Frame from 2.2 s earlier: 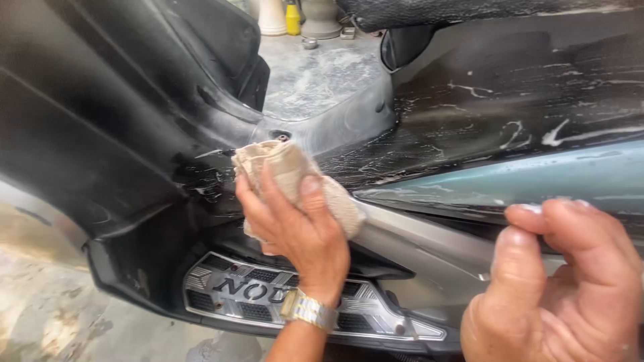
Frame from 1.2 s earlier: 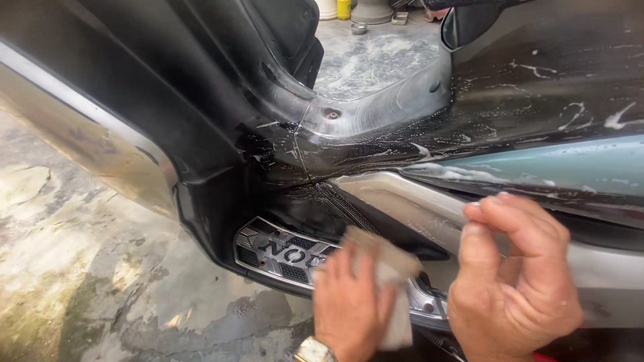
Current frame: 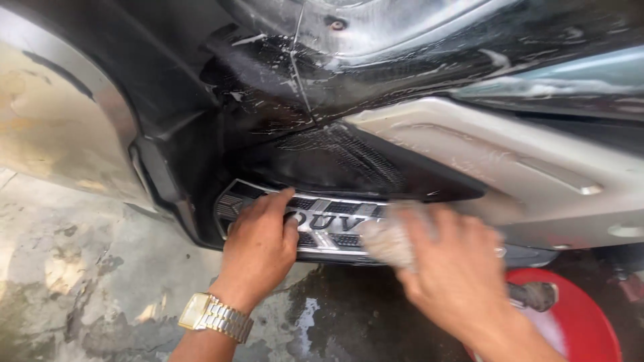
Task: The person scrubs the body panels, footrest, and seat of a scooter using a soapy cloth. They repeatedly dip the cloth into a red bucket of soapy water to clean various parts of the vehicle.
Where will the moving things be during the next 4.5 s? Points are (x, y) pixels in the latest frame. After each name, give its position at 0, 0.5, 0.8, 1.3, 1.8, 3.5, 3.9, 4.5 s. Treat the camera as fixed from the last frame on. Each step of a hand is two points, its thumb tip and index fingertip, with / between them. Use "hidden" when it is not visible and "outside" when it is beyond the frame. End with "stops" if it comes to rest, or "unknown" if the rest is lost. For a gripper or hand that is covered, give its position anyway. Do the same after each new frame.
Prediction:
beige wash cloth: (401, 237) (344, 233) (348, 231) (398, 226) (239, 211) (172, 33) (0, 119) outside
left hand: (291, 221)/(290, 190) (304, 239)/(298, 207) (305, 265)/(295, 207) (291, 271)/(281, 218) (239, 298)/(218, 281) unknown
right hand: (401, 275)/(400, 209) (340, 276)/(347, 214) (342, 270)/(352, 208) (390, 263)/(410, 209) (218, 234)/(243, 193) (181, 1)/outside outside outside

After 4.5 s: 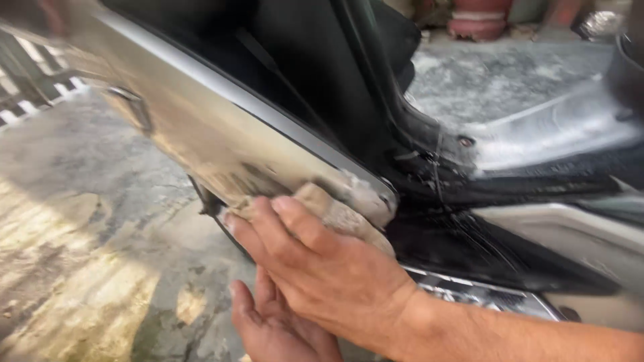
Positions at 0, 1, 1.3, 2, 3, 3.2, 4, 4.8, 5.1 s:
beige wash cloth: (317, 216) (512, 333) (568, 306) outside hidden outside hidden hidden hidden
left hand: (238, 287)/(262, 232) (490, 334)/(490, 307) (529, 317)/(506, 267) (573, 272)/(545, 226) outside outside outside outside outside
right hand: (263, 258)/(251, 218) (523, 338)/(534, 309) (566, 334)/(585, 289) outside unknown

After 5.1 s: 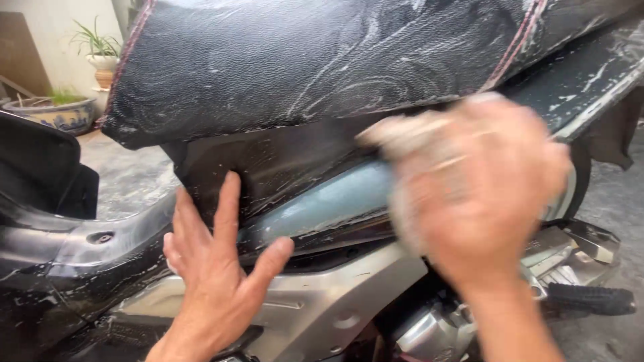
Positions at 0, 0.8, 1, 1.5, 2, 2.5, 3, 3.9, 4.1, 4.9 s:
beige wash cloth: (423, 161) (349, 176) (317, 166) (482, 172) (375, 264) (437, 254) (417, 260) (231, 329) (284, 320) (351, 291)
left hand: (281, 245)/(229, 178) (271, 270)/(212, 193) (261, 275)/(208, 195) (255, 274)/(179, 207) (254, 279)/(187, 208) (263, 273)/(211, 198) (267, 281)/(191, 209) (189, 267)/(181, 221) (194, 268)/(176, 219) (194, 267)/(170, 224)
right hand: (407, 167)/(428, 133) (349, 162)/(352, 153) (306, 170)/(347, 138) (465, 195)/(522, 165) (355, 272)/(381, 238) (425, 253)/(450, 232) (396, 268)/(447, 239) (188, 350)/(172, 328) (280, 334)/(297, 295) (322, 322)/(348, 273)

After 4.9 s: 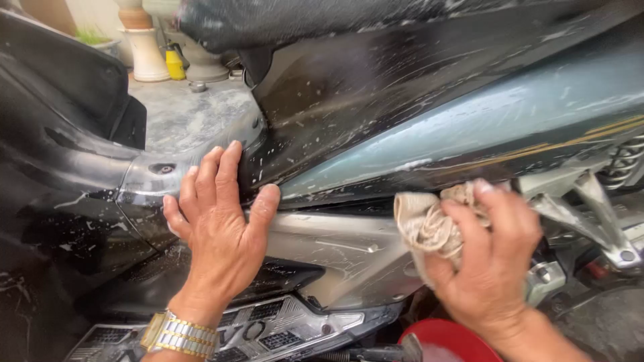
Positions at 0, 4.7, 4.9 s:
beige wash cloth: (443, 226) (226, 211) (117, 226)
left hand: (269, 194)/(239, 149) (280, 225)/(221, 199) (186, 201)/(106, 202)

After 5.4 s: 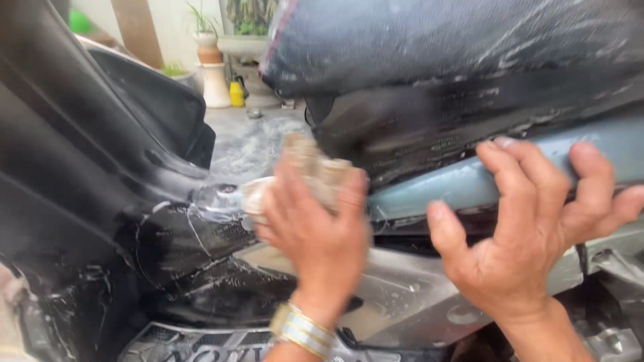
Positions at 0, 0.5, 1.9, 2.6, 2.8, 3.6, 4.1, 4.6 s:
beige wash cloth: (304, 181) (463, 139) outside (508, 240) (599, 248) (392, 309) (358, 328) (515, 262)
left hand: (354, 174)/(282, 155) (440, 216)/(436, 114) (390, 238)/(333, 155) (368, 252)/(334, 163) (377, 248)/(314, 163) (357, 244)/(300, 171) (348, 246)/(300, 174) (366, 246)/(305, 167)
right hand: (436, 201)/(484, 154) (431, 222)/(432, 127) outside (503, 298)/(505, 228) (536, 264)/(562, 233) (410, 327)/(407, 301) (369, 347)/(357, 329) (485, 282)/(492, 253)

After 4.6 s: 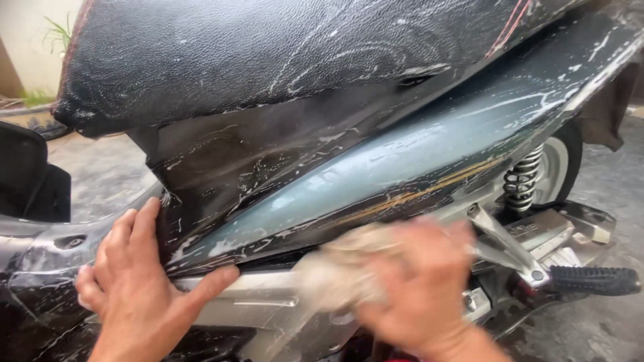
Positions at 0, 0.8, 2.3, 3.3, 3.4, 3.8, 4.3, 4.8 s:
beige wash cloth: (357, 263) (528, 242) (331, 129) (261, 310) (313, 293) (353, 282) (349, 284) (212, 335)
left hand: (234, 276)/(153, 203) (264, 273)/(161, 198) (261, 271)/(144, 203) (158, 292)/(150, 220) (193, 288)/(149, 218) (240, 288)/(152, 215) (227, 282)/(145, 211) (199, 266)/(148, 206)
right hand: (332, 290)/(341, 258) (511, 233)/(519, 236) (306, 178)/(347, 123) (271, 323)/(246, 290) (309, 322)/(315, 277) (313, 319)/(335, 270) (313, 324)/(344, 275) (217, 342)/(201, 324)

